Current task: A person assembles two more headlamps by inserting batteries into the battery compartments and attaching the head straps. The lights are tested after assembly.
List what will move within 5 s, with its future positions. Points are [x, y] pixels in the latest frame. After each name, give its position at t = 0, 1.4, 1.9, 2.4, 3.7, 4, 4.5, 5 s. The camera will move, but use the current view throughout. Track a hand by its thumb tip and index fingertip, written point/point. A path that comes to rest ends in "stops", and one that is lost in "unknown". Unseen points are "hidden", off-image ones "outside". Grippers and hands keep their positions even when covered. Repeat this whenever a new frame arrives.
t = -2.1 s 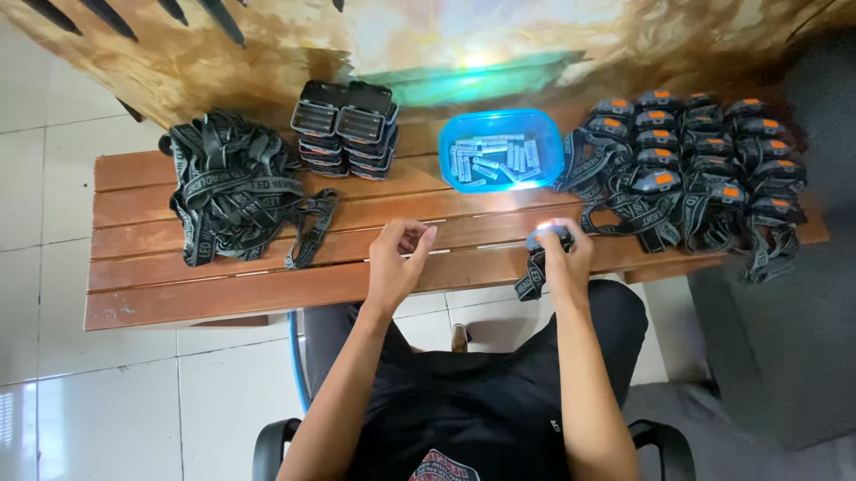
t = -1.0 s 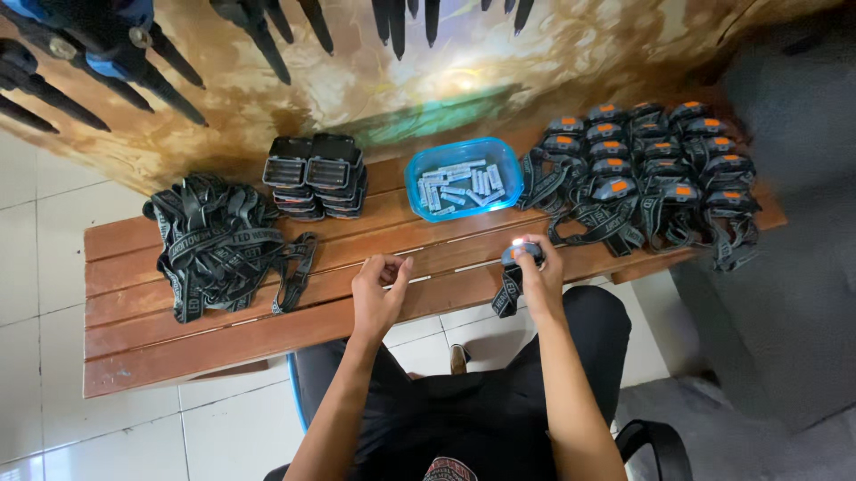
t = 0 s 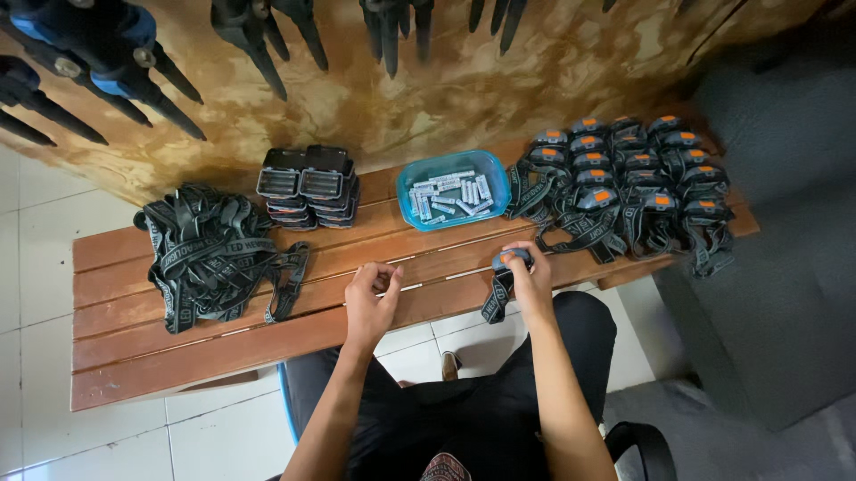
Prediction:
headlamp with orange button and strap: [515, 258] [555, 215] [540, 171] [544, 175] hidden hidden [543, 171] [543, 171]
left hand: [401, 271]/[396, 277] [398, 270]/[395, 277] [398, 269]/[394, 277] [397, 269]/[395, 278] [397, 269]/[393, 276] [396, 269]/[391, 274] [361, 258]/[364, 261] [349, 195]/[294, 150]
right hand: [505, 256]/[505, 249] [530, 217]/[554, 199] [529, 168]/[545, 168] [533, 179]/[552, 169] [515, 149]/[529, 128] [512, 160]/[526, 128] [497, 231]/[491, 231] [476, 246]/[473, 242]

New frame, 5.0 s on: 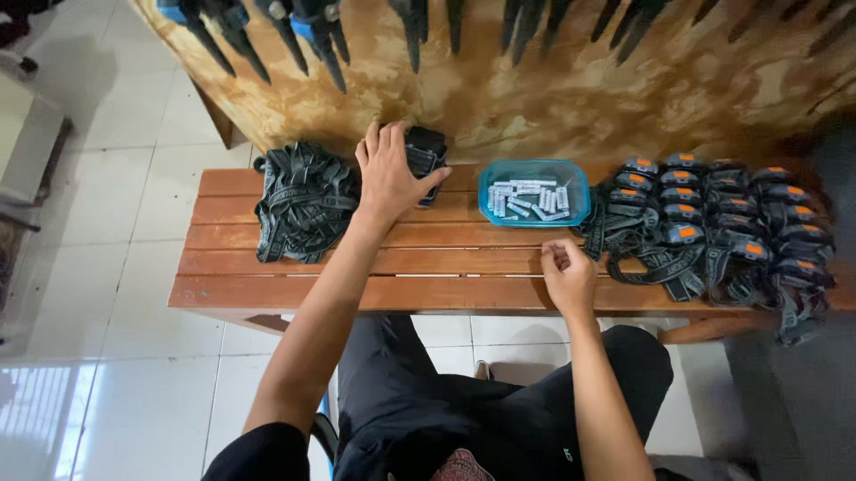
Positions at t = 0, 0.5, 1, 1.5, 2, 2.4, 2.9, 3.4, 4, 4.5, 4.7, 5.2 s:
black strapless headlamp body with hinged cover: [383, 143] [381, 140] [382, 143] [361, 147] [459, 241] [503, 262] [517, 259] [499, 248] [511, 263] stops
left hand: [444, 174]/[407, 125] [440, 167]/[417, 137] [407, 143]/[378, 123] [368, 139]/[361, 133] [461, 230]/[449, 205] [507, 248]/[511, 231] [497, 274]/[494, 247] [507, 279]/[477, 244] [512, 294]/[503, 253] [504, 272]/[492, 245] stops
right hand: [546, 252]/[544, 247] [549, 250]/[547, 248] [550, 251]/[548, 247] [550, 251]/[547, 248] [551, 250]/[548, 246] [532, 256]/[537, 252] [544, 248]/[541, 243] [538, 253]/[540, 244] [530, 258]/[531, 247] [555, 205]/[558, 206] [542, 204]/[546, 209] [555, 194]/[557, 194]

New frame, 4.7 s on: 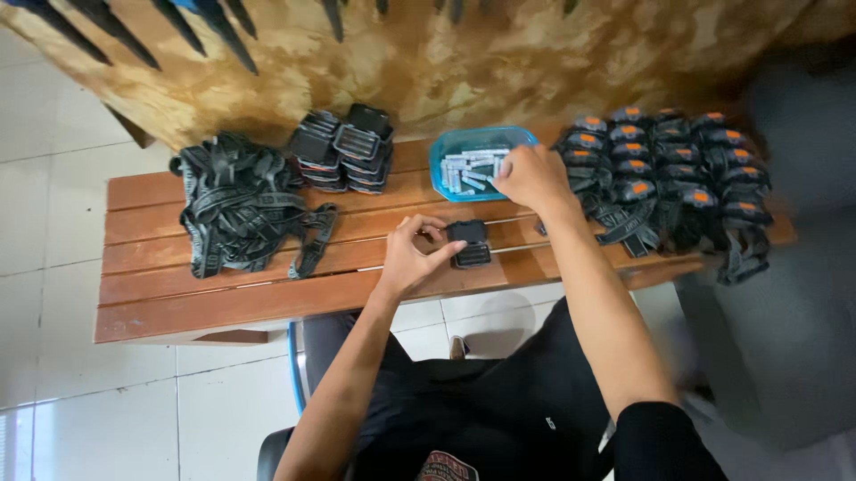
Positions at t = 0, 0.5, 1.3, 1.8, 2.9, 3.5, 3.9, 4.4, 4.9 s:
black strapless headlamp body with hinged cover: [468, 243] [467, 245] [470, 240] [455, 234] [458, 228] [461, 232] [455, 231] stops
white AAA battery: hidden hidden [519, 222] [547, 221] [466, 245] [469, 241] [462, 237] stops
left hand: [463, 249]/[445, 228] [462, 252]/[444, 232] [469, 240]/[455, 240] [453, 236]/[448, 224] [454, 237]/[454, 242] [455, 240]/[460, 237] [445, 236]/[449, 231] stops
right hand: [497, 178]/[502, 183] [509, 167]/[511, 166] [529, 219]/[518, 213] [560, 211]/[543, 208] [462, 252]/[460, 237] [457, 254]/[475, 221] [475, 238]/[479, 216] [516, 172]/[518, 168] [512, 159]/[512, 135]

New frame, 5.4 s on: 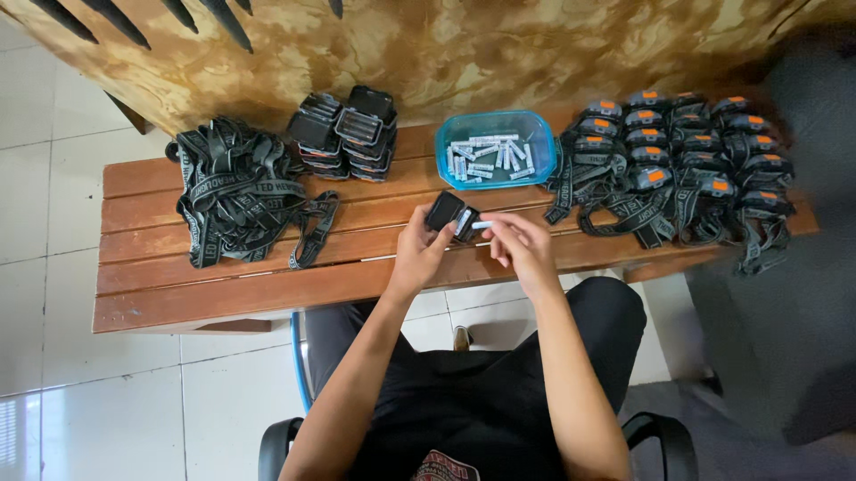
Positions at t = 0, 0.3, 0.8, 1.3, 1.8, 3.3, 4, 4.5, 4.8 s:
white AAA battery: [483, 224] [468, 228] [467, 226] [471, 234] [472, 237] [463, 226] stops
white AAA battery: hidden hidden hidden hidden hidden [527, 182] [529, 212] [517, 212] [550, 209]
left hand: [452, 223]/[443, 208] [450, 224]/[445, 211] [452, 222]/[447, 210] [456, 226]/[451, 212] [473, 246]/[459, 215] [456, 222]/[456, 209] [456, 230]/[451, 206] stops
right hand: [493, 224]/[483, 216] [477, 222]/[473, 214] [475, 225]/[477, 216] [479, 233]/[482, 223] [474, 241]/[482, 240] [529, 181]/[533, 163] [539, 213]/[545, 208] [519, 223]/[528, 217] [551, 217]/[558, 214]

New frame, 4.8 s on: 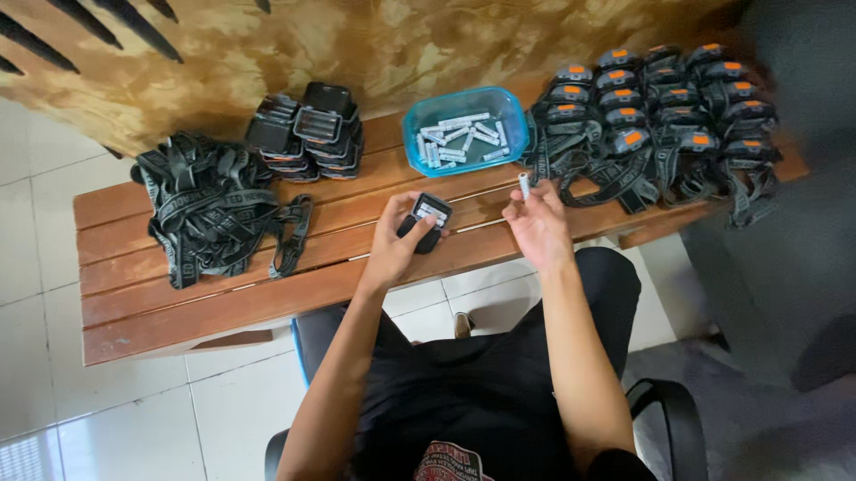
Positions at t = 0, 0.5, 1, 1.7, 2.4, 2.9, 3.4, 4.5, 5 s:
black strapless headlamp body with hinged cover: [424, 223] [429, 225] [429, 231] [427, 238] [431, 237] [434, 234] [445, 213] [447, 227] [490, 205]
white AAA battery: [428, 218] [432, 218] [437, 226] [436, 235] [438, 231] [440, 227] [445, 209] hidden hidden
white AAA battery: [432, 212] [436, 212] [442, 221] [441, 231] [443, 227] [445, 223] [450, 207] hidden hidden
white AAA battery: [524, 186] [454, 213] [448, 217] [446, 229] [448, 223] [450, 221] [456, 204] hidden hidden
left hand: [436, 218]/[424, 191] [446, 223]/[442, 203] [450, 230]/[451, 219] [449, 223]/[452, 211] [450, 230]/[457, 212] [448, 233]/[442, 194] [438, 223]/[429, 204] [439, 226]/[434, 219] [417, 204]/[423, 203]
right hand: [527, 194]/[534, 190] [460, 226]/[467, 214] [456, 231]/[457, 221] [448, 253]/[451, 231] [453, 242]/[454, 224] [442, 243]/[446, 220] [455, 226]/[464, 195] [440, 240]/[448, 210] [470, 220]/[495, 188]

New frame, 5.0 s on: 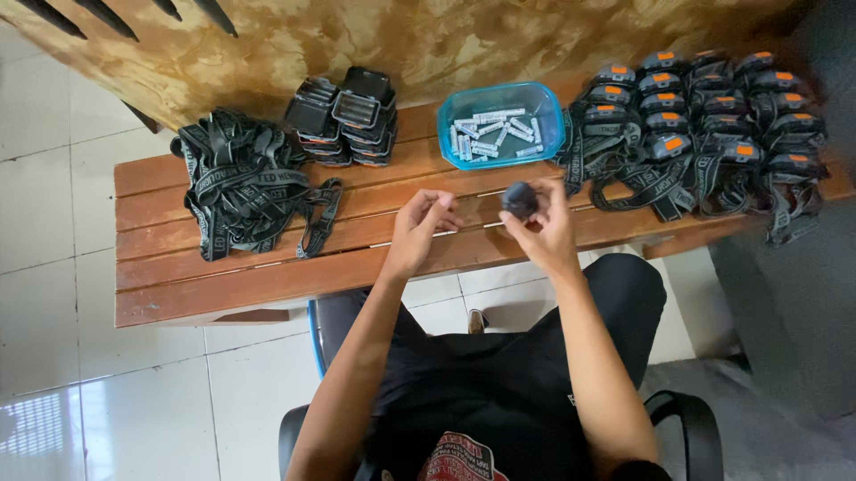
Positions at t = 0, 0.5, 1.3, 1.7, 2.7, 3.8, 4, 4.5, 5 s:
right hand: [499, 216]/[527, 186] [517, 209]/[538, 185] [514, 221]/[531, 192] [514, 218]/[536, 189] [517, 217]/[534, 185] [508, 213]/[535, 189] stops

